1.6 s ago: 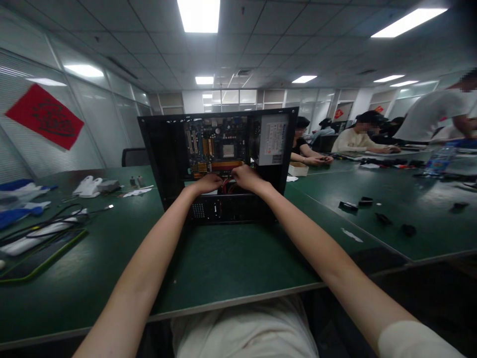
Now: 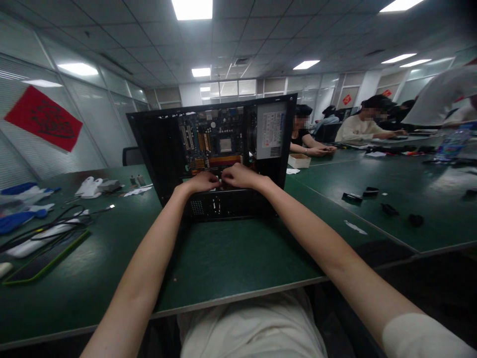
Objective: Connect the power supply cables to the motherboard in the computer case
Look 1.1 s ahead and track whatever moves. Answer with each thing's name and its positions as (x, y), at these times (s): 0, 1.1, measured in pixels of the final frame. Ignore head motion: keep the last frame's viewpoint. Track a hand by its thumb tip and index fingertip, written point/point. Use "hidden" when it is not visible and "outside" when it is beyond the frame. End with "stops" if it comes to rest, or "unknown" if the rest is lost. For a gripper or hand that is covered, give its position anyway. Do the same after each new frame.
right hand: (224, 179)/(221, 181) (233, 186)/(237, 187)

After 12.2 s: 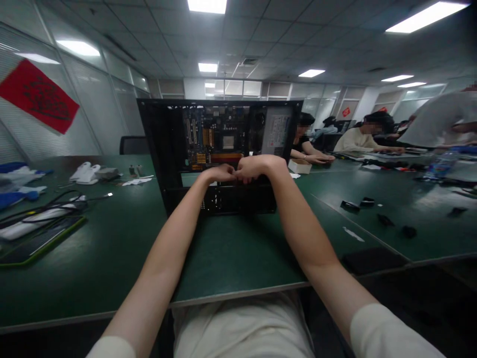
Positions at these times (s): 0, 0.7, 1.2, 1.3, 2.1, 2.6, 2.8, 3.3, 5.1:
multicolored power supply cable bundle: (237, 177) (226, 176) (237, 167) (237, 163) (198, 159) (203, 158) (201, 158) (200, 184) (223, 186)
right hand: (235, 178)/(241, 186) (225, 179)/(225, 182) (229, 112)/(240, 130) (231, 105)/(242, 124) (253, 107)/(251, 113) (308, 71)/(298, 78) (316, 63)/(301, 87) (278, 188)/(251, 182) (228, 168)/(230, 167)

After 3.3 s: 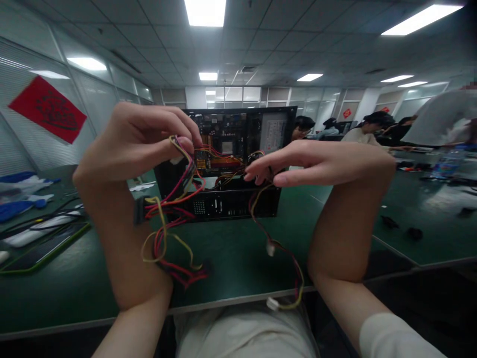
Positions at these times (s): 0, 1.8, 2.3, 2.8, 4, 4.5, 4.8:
multicolored power supply cable bundle: (195, 189) (223, 190) (225, 193) (226, 196) (233, 212) (237, 202) (238, 201)
left hand: (199, 148)/(193, 159) (218, 174)/(211, 177) (225, 184)/(217, 182) (229, 187)/(219, 186) (215, 196)/(216, 198) (218, 180)/(223, 180) (212, 172)/(216, 171)
right hand: (272, 191)/(246, 186) (228, 172)/(229, 171) unknown

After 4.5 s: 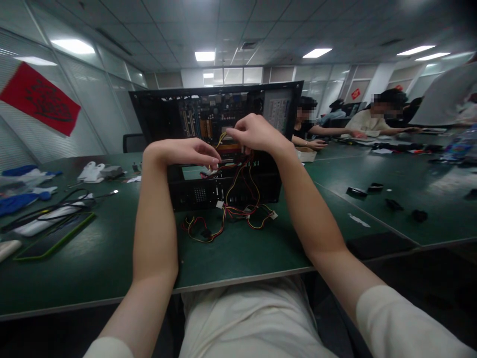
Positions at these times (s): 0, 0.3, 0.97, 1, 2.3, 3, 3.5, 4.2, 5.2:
multicolored power supply cable bundle: (237, 189) (239, 188) (239, 189) (239, 188) (245, 182) (250, 166) (251, 169) (246, 170) (245, 171)
left hand: (217, 166)/(222, 166) (210, 158)/(215, 158) (212, 175)/(212, 175) (214, 173)/(212, 173) (246, 176)/(242, 173) (219, 139)/(218, 149) (239, 144)/(237, 149) (235, 144)/(240, 138) (233, 153)/(238, 148)
right hand: (224, 131)/(233, 145) (228, 162)/(235, 167) (222, 159)/(222, 162) (222, 158)/(221, 160) (241, 157)/(251, 162) (263, 90)/(257, 126) (240, 120)/(262, 143) (242, 118)/(252, 152) (233, 130)/(252, 154)

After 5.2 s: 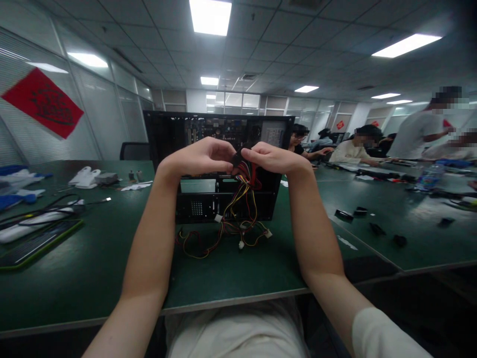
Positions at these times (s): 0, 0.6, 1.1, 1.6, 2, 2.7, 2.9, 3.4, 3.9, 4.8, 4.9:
multicolored power supply cable bundle: (244, 189) (244, 191) (248, 189) (246, 186) (246, 184) (246, 182) (246, 183) (247, 185) (247, 193) (246, 206) (247, 207)
left hand: (235, 172)/(239, 167) (235, 179)/(230, 178) (232, 175)/(229, 178) (235, 169)/(232, 167) (234, 155)/(238, 153) (238, 152)/(251, 137) (237, 151)/(250, 134) (242, 155)/(253, 137) (239, 178)/(254, 149) (258, 202)/(270, 160) (263, 200)/(275, 159)
right hand: (237, 153)/(251, 174) (227, 164)/(252, 176) (232, 154)/(246, 171) (233, 157)/(239, 163) (241, 149)/(240, 154) (248, 143)/(241, 150) (248, 141)/(237, 148) (250, 144)/(242, 154) (236, 153)/(246, 173) (255, 205)/(252, 195) (264, 203)/(254, 190)

